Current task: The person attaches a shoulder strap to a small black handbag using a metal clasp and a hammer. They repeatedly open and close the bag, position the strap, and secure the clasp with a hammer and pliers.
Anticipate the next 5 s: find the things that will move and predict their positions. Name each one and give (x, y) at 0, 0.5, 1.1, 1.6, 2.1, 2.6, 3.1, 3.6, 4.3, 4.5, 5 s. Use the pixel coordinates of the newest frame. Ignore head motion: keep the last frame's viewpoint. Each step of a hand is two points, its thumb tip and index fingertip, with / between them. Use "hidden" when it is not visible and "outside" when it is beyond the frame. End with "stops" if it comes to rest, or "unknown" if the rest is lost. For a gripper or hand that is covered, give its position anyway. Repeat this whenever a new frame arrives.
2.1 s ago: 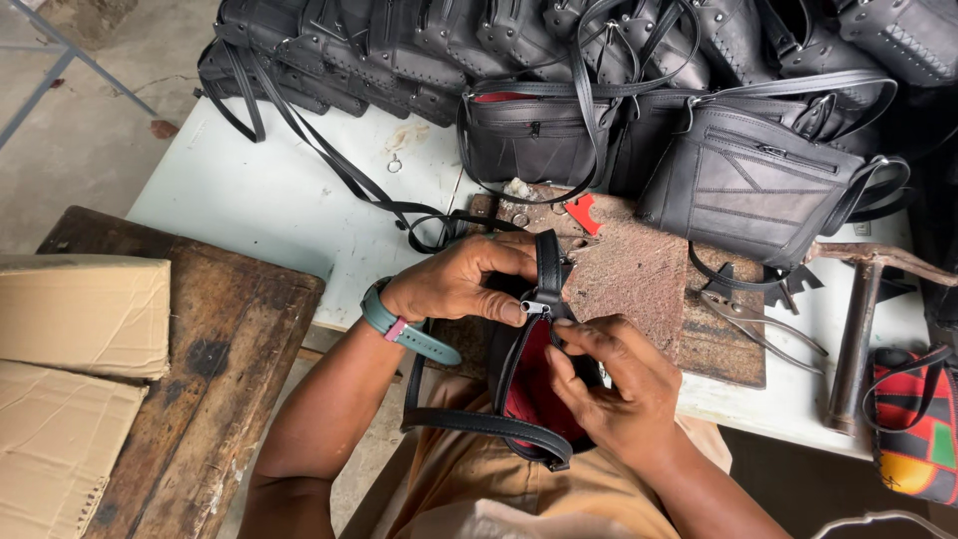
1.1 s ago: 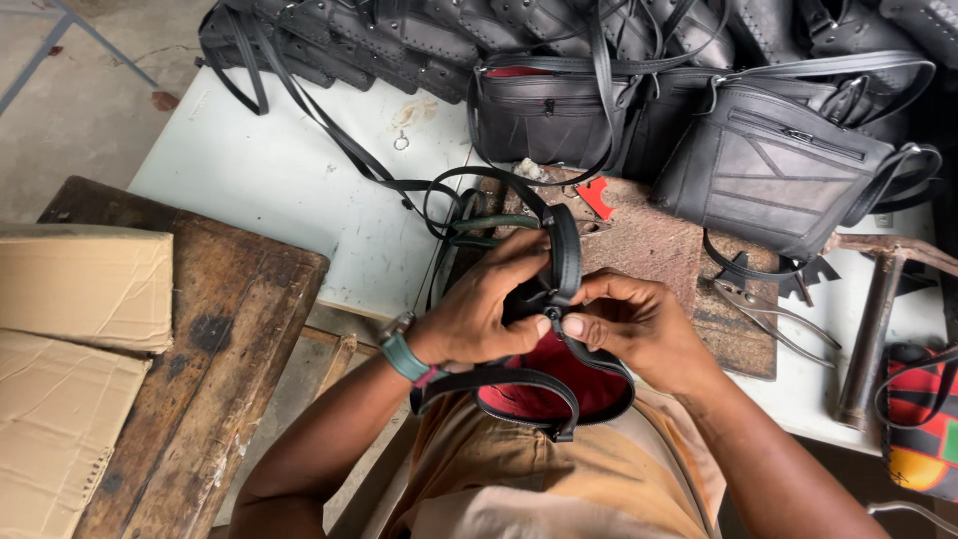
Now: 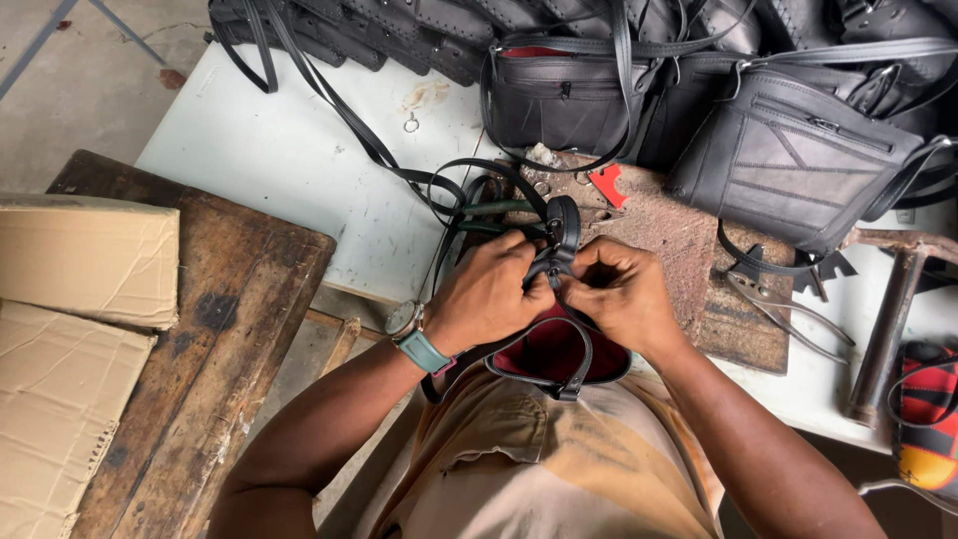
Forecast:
small black handbag with red lining and shoulder strap: (551, 329) (554, 329) (546, 315) (548, 317) (558, 310) (552, 310) (557, 310) (563, 313) (572, 303) (575, 302) (567, 320)
left hand: (546, 277)/(529, 264) (556, 254)/(549, 212) (521, 233)/(549, 219) (575, 249)/(560, 221) (561, 238)/(571, 229) (566, 224)/(576, 230) (572, 223)/(567, 240) (575, 207)/(554, 231) (586, 198)/(565, 221) (593, 207)/(580, 220) (567, 272)/(592, 244)
right hand: (563, 286)/(572, 278) (555, 245)/(568, 246) (550, 266)/(572, 246) (574, 241)/(592, 238) (583, 245)/(583, 237) (580, 245)/(585, 234) (584, 243)/(585, 238) (585, 250)/(590, 238) (598, 242)/(601, 232) (607, 237)/(611, 230) (613, 279)/(615, 267)

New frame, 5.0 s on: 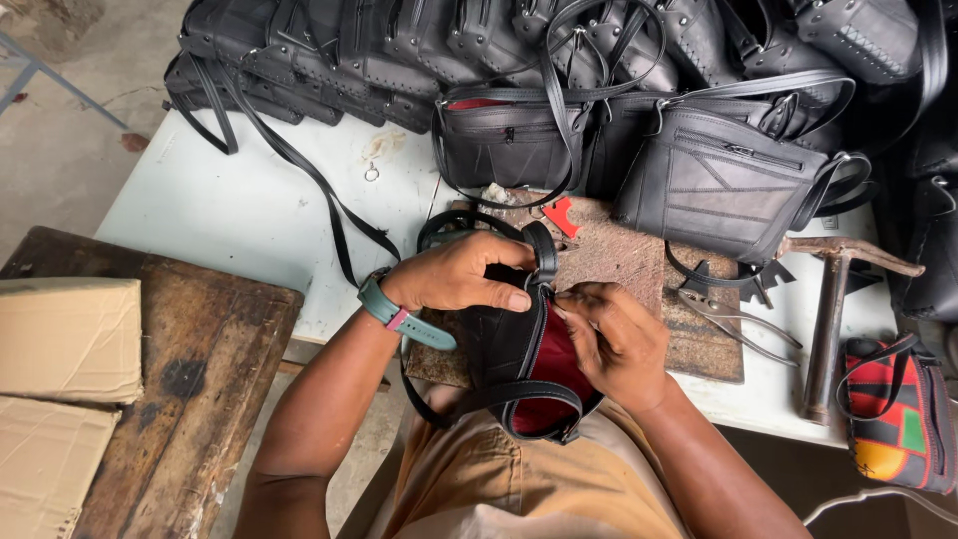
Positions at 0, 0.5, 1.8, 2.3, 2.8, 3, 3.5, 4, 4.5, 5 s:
small black handbag with red lining and shoulder strap: (530, 353) (516, 365) (523, 344) (524, 346) (526, 351) (518, 354) (517, 352) (512, 346) (524, 340) (513, 343)
left hand: (524, 308)/(547, 278) (526, 320)/(549, 283) (541, 295)/(508, 283) (542, 292)/(539, 285) (521, 295)/(537, 287) (517, 300)/(531, 291) (513, 300)/(511, 290) (529, 283)/(517, 273) (527, 273)/(525, 266) (517, 281)/(509, 282)
right hand: (568, 310)/(568, 298) (546, 327)/(541, 312) (550, 294)/(557, 288) (562, 306)/(557, 296) (555, 307)/(556, 297) (539, 310)/(550, 294) (536, 302)/(543, 288) (543, 292)/(549, 286) (548, 269)/(546, 262) (540, 291)/(541, 283)

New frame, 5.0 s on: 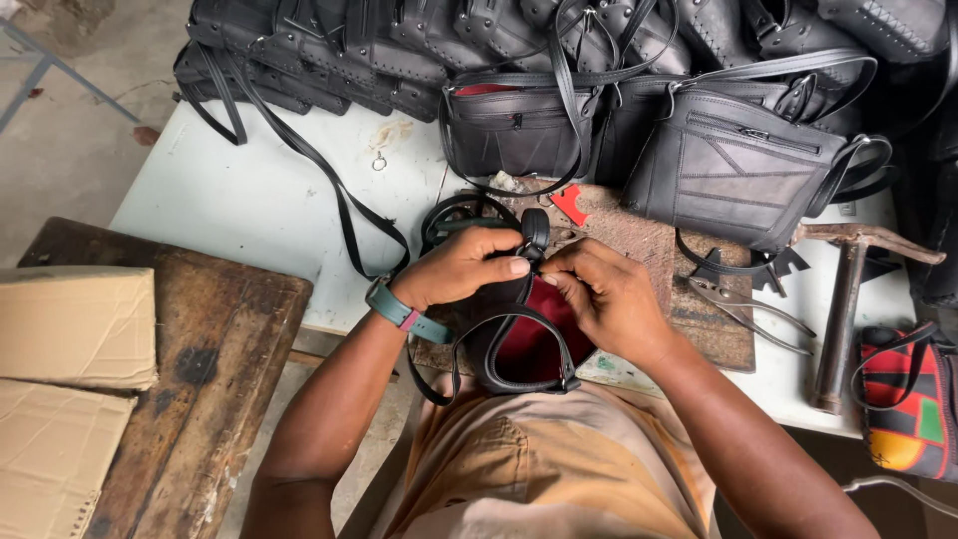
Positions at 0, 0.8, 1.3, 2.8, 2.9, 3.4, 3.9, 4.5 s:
small black handbag with red lining and shoulder strap: (521, 329) (534, 336) (539, 317) (526, 291) (520, 295) (506, 297) (519, 303) (499, 303)
left hand: (525, 267)/(517, 269) (530, 274)/(534, 270) (528, 247)/(537, 250) (481, 198)/(496, 205) (479, 201)/(496, 198) (467, 206)/(472, 186) (486, 201)/(481, 181) (457, 221)/(462, 198)
right hand: (549, 277)/(550, 270) (566, 288)/(563, 279) (552, 259)/(554, 224) (524, 210)/(520, 202) (515, 210)/(512, 204) (511, 210)/(512, 210) (530, 221)/(529, 217) (509, 237)/(505, 232)

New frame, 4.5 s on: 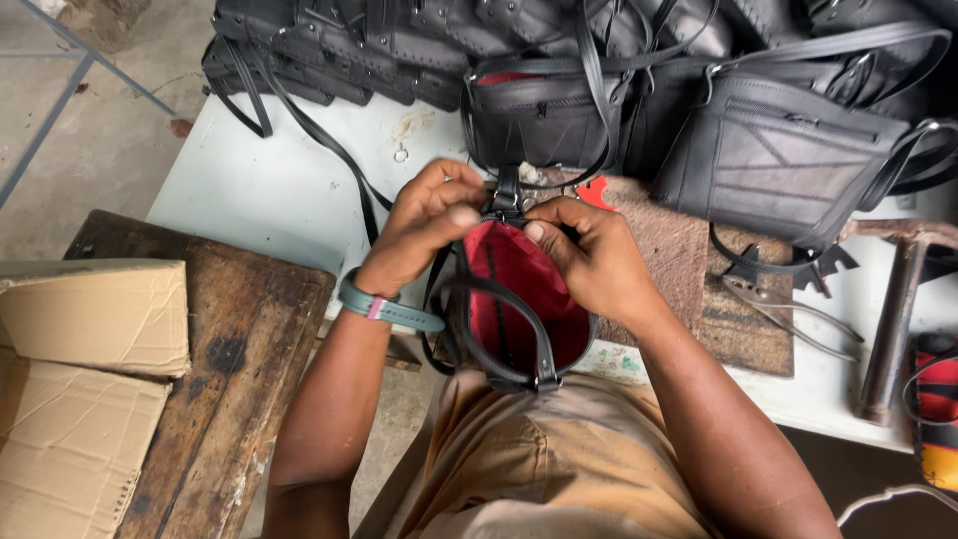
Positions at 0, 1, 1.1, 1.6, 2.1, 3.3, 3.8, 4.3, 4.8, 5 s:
small black handbag with red lining and shoulder strap: (521, 299) (562, 346) (560, 345) (549, 340) (550, 334) (551, 335) (561, 339) (551, 331) (558, 339) (562, 337)
left hand: (479, 216)/(484, 191) (539, 291)/(550, 265) (534, 293)/(550, 251) (530, 281)/(529, 261) (532, 274)/(531, 263) (531, 267)/(545, 256) (547, 245)/(540, 199) (551, 247)/(566, 237) (580, 258)/(583, 253) (568, 259)/(589, 255)
right hand: (532, 231)/(528, 226) (565, 301)/(567, 281) (571, 288)/(566, 272) (545, 281)/(549, 273) (552, 272)/(546, 269) (556, 273)/(555, 254) (554, 251)/(567, 243) (566, 256)/(578, 247) (589, 277)/(588, 262) (594, 277)/(595, 270)

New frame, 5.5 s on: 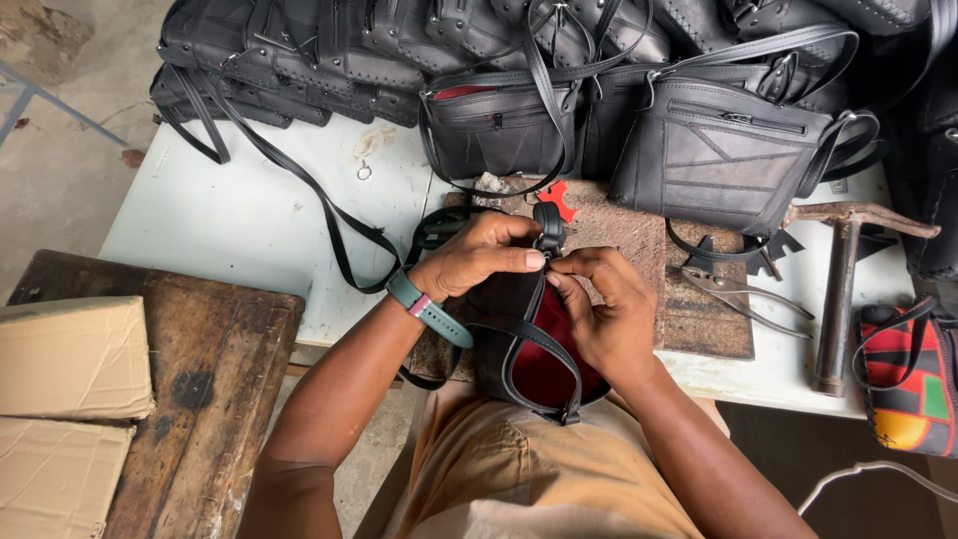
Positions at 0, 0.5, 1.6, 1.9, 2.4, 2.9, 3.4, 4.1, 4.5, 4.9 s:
small black handbag with red lining and shoulder strap: (536, 337) (539, 333) (546, 335) (548, 332) (536, 339) (552, 330) (563, 349) (559, 347) (559, 353) (552, 359)
left hand: (538, 259)/(558, 250) (560, 256)/(555, 256) (578, 257)/(544, 264) (575, 252)/(542, 264) (548, 271)/(569, 259) (579, 241)/(565, 249) (607, 268)/(577, 274) (612, 269)/(589, 269) (616, 269)/(601, 270) (580, 278)/(587, 270)
right hand: (555, 276)/(560, 266) (575, 275)/(576, 267) (601, 278)/(591, 266) (600, 275)/(590, 264) (583, 289)/(584, 280) (592, 260)/(601, 251) (626, 300)/(622, 279) (635, 301)/(626, 277) (633, 314)/(630, 298) (606, 317)/(612, 298)

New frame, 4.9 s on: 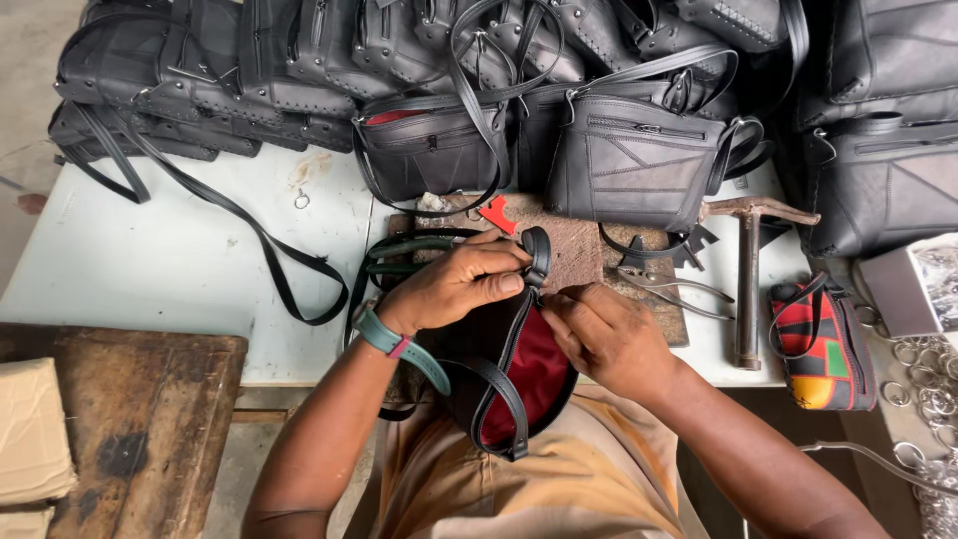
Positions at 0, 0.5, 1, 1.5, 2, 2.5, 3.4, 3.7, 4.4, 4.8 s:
small black handbag with red lining and shoulder strap: (503, 367) (505, 363) (506, 361) (509, 357) (499, 363) (480, 389) (488, 381) (481, 382) (495, 356) (496, 370)
left hand: (521, 286)/(527, 279) (535, 281)/(520, 282) (545, 263)/(528, 280) (548, 267)/(531, 279) (536, 265)/(514, 278) (476, 310)/(489, 297) (529, 290)/(510, 296) (524, 281)/(512, 284) (472, 294)/(473, 269) (474, 325)/(472, 297)
right hand: (549, 321)/(552, 303) (549, 296)/(556, 287) (563, 293)/(556, 277) (568, 308)/(569, 294) (563, 322)/(569, 314) (516, 343)/(518, 322) (550, 329)/(545, 312) (545, 330)/(551, 320) (518, 320)/(514, 301) (540, 343)/(501, 317)

